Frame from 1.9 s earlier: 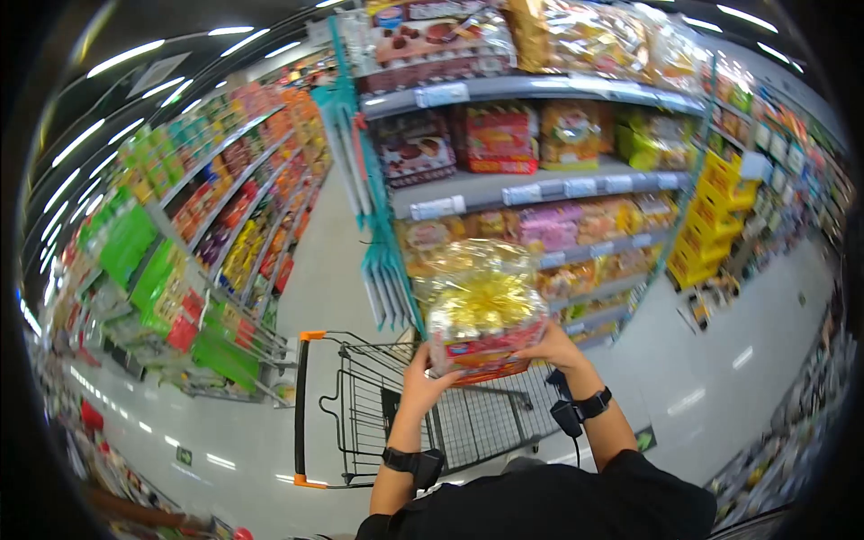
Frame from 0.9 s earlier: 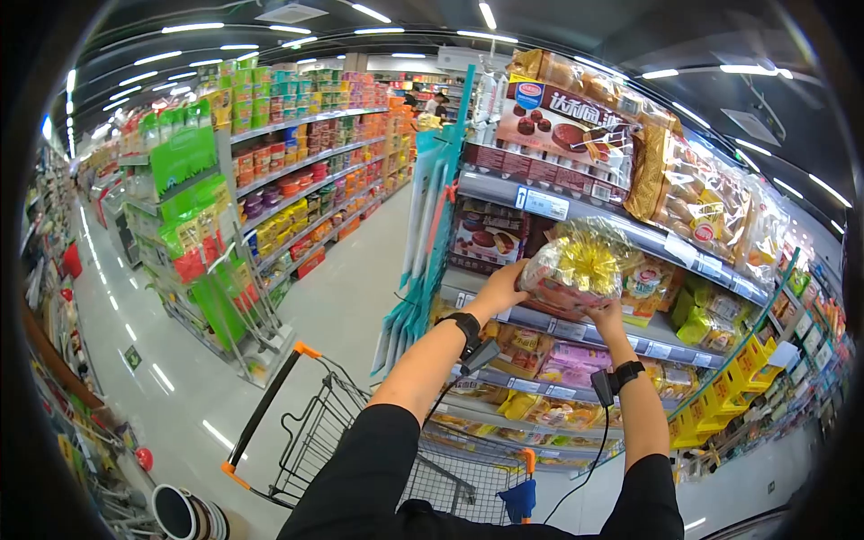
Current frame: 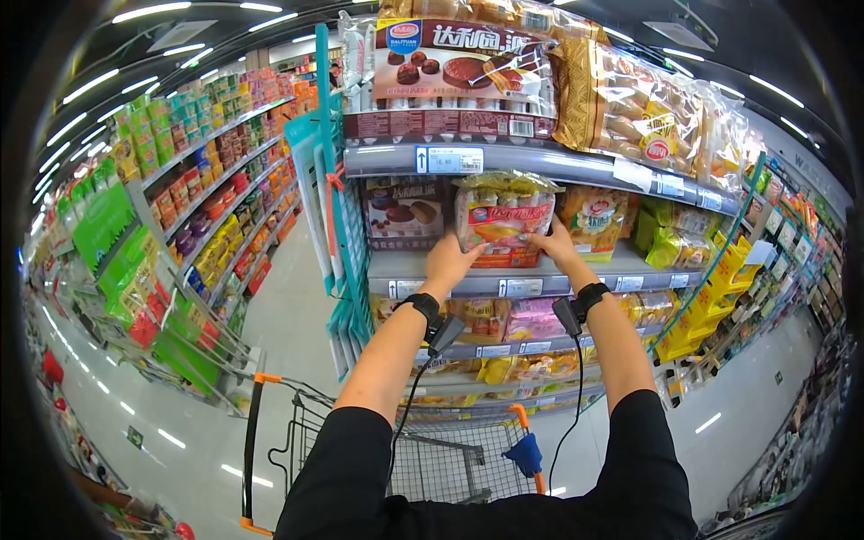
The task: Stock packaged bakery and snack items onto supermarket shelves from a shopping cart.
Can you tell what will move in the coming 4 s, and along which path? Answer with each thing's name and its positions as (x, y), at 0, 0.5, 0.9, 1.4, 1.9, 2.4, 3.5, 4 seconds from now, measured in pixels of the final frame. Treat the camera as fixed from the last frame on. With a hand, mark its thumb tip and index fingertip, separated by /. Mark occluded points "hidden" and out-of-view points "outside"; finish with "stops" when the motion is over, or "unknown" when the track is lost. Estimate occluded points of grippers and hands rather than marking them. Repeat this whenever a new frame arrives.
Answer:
left hand: (484, 246)/(458, 236) (486, 239)/(459, 237) (485, 241)/(457, 239) (491, 252)/(467, 233) (466, 244)/(450, 218) (406, 233)/(360, 215) (404, 257)/(356, 219) (404, 258)/(361, 222)
right hand: (526, 236)/(536, 211) (529, 237)/(550, 211) (496, 230)/(498, 192) (507, 206)/(518, 175) (487, 250)/(491, 220) (430, 205)/(460, 190) (445, 197)/(456, 205) (440, 203)/(456, 210)

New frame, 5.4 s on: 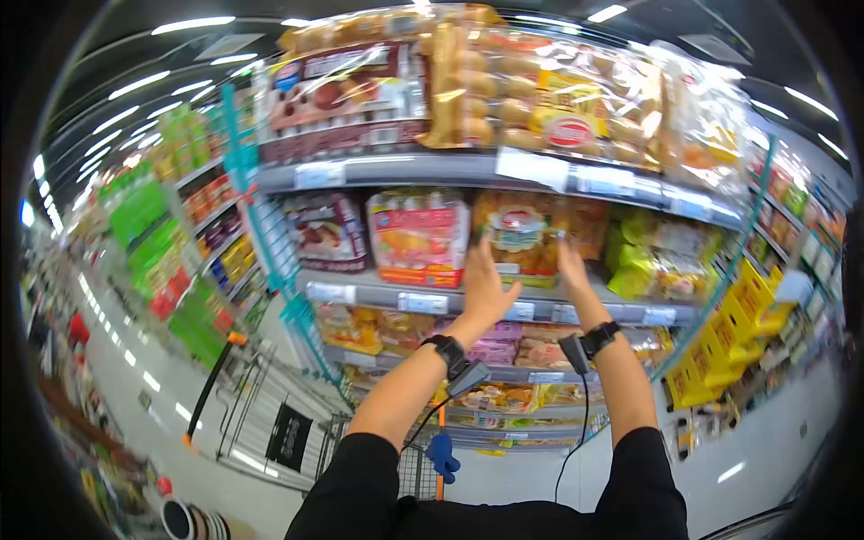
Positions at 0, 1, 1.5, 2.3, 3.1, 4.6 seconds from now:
orange bread pack: (587, 227) (581, 230) (576, 232) (590, 231) (569, 227) (602, 227)
left hand: (514, 281)/(480, 239) (585, 278)/(580, 256) (568, 272)/(561, 255) (597, 261)/(587, 223) (576, 227)/(540, 208) (594, 291)/(594, 254)
right hand: (553, 235)/(551, 237) (605, 194)/(610, 186) (579, 177)/(588, 170) (583, 192)/(593, 175) (596, 201)/(599, 186) (622, 285)/(639, 257)

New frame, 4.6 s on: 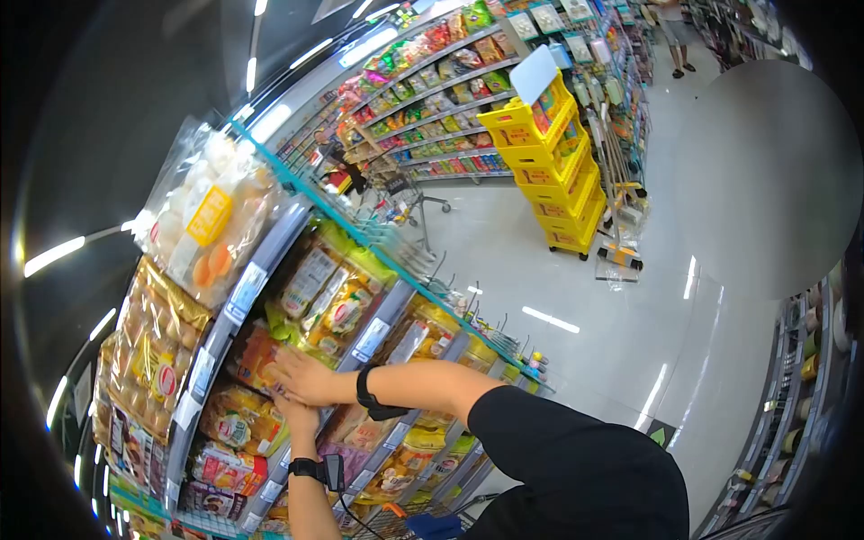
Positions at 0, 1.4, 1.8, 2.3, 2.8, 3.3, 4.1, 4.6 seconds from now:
orange bread pack: (259, 359) (268, 380) stops
blue cloth: (432, 528) (431, 528) (449, 513) (448, 521) outside outside outside outside
left hand: (310, 391)/(280, 374) (432, 538)/outside outside outside outside outside outside outside
right hand: (288, 395)/(273, 367) (403, 539)/(385, 538) outside outside outside outside outside outside

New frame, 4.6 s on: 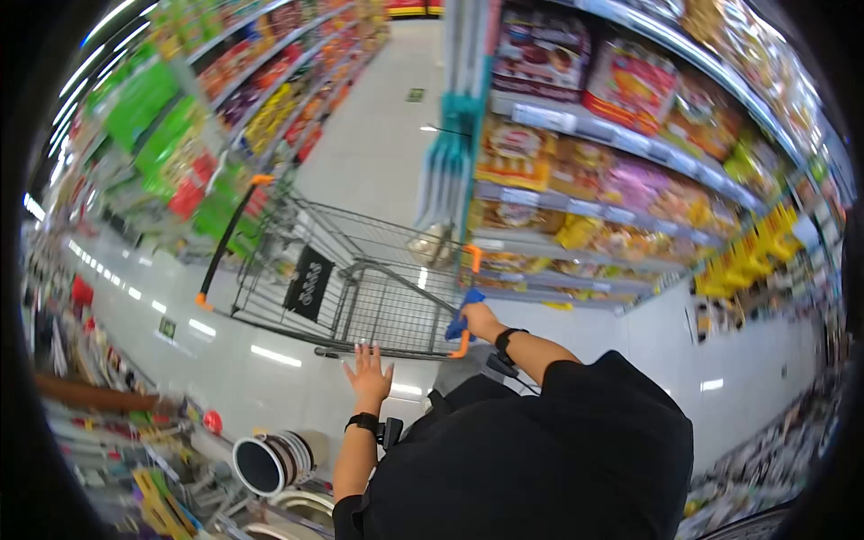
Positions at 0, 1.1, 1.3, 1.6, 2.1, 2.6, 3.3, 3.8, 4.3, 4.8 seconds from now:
wire shopping cart with orange corners: (344, 277) (353, 277) (353, 284) (352, 289) (345, 279) (337, 266) (330, 250) (357, 269) (395, 289) (419, 307)
blue cloth: (464, 315) (476, 320) (475, 327) (483, 331) (466, 359) (438, 366) (396, 352) (452, 345) (526, 325) (559, 313)
left hand: (392, 367)/(375, 344) (436, 344)/(411, 350) (441, 353)/(420, 357) (441, 371)/(425, 373) (434, 377)/(426, 365) (399, 365)/(387, 342) (337, 343)/(328, 338) (398, 371)/(384, 364) (483, 372)/(467, 368) (521, 369)/(507, 379)
right hand: (467, 322)/(465, 318) (479, 334)/(475, 328) (483, 339)/(477, 336) (480, 351)/(470, 346) (479, 364)/(464, 354) (448, 370)/(440, 359) (368, 376)/(373, 362) (431, 374)/(430, 362) (516, 356)/(510, 352) (558, 341)/(549, 340)

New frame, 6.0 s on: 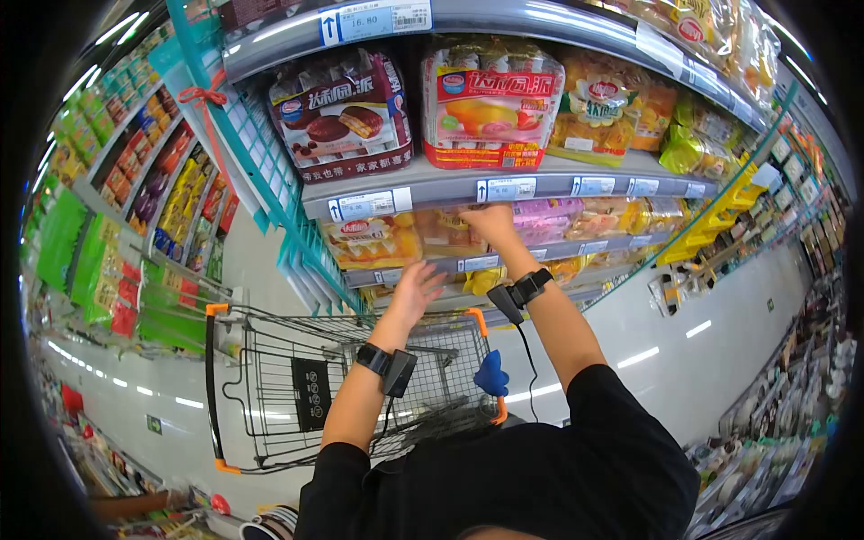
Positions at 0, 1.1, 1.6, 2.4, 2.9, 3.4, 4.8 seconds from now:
clear and gold bag of small bread rolls: (452, 229) (452, 277) (463, 329) (309, 445) (321, 427) (339, 413) (358, 366)
left hand: (421, 263)/(422, 258) (433, 277)/(420, 260) (438, 334)/(441, 312) (286, 446)/(297, 441) (280, 434)/(302, 428) (300, 412)/(315, 404) (326, 364)/(340, 369)
right hand: (455, 210)/(469, 194) (492, 296)/(486, 272) (493, 354)/(493, 340) (310, 471)/(297, 453) (304, 448)/(297, 422) (323, 415)/(318, 391) (341, 364)/(354, 348)

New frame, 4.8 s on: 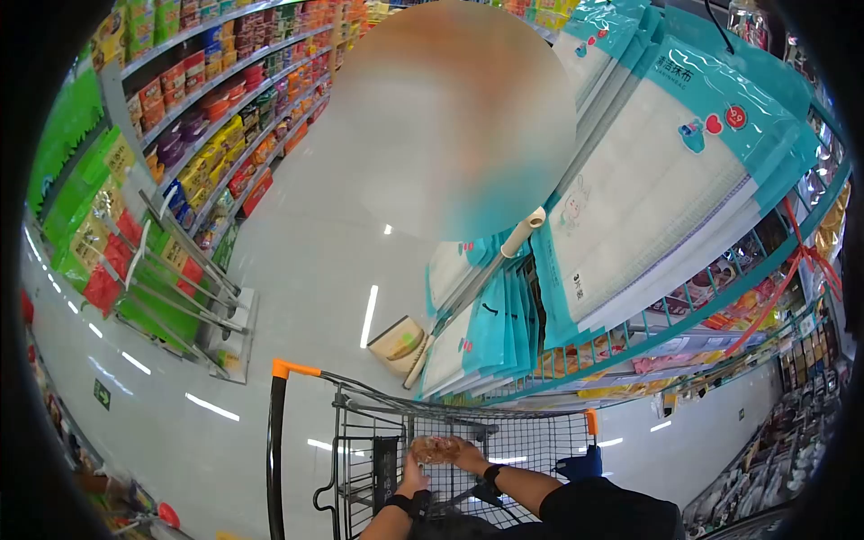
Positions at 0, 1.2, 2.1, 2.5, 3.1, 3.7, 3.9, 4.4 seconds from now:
clear and gold bag of small bread rolls: (437, 450) (431, 428) stops
yellow bread pack with white label: (590, 354) (590, 354) (589, 359) (593, 357) (597, 349) (623, 382) (614, 406) (558, 461)
left hand: (409, 448)/(413, 449) (578, 415)/(562, 389) (607, 401)/(585, 372) (599, 381)/(569, 352) (592, 366)/(568, 338) (631, 415)/(599, 406) (622, 441)/(594, 432) (565, 484)/(532, 480)
right hand: (442, 456)/(452, 436) (636, 380)/(652, 360) (625, 366)/(623, 331) (618, 354)/(619, 331) (615, 363)/(620, 339) (641, 380)/(633, 364) (634, 407)/(617, 398) (576, 472)/(560, 461)

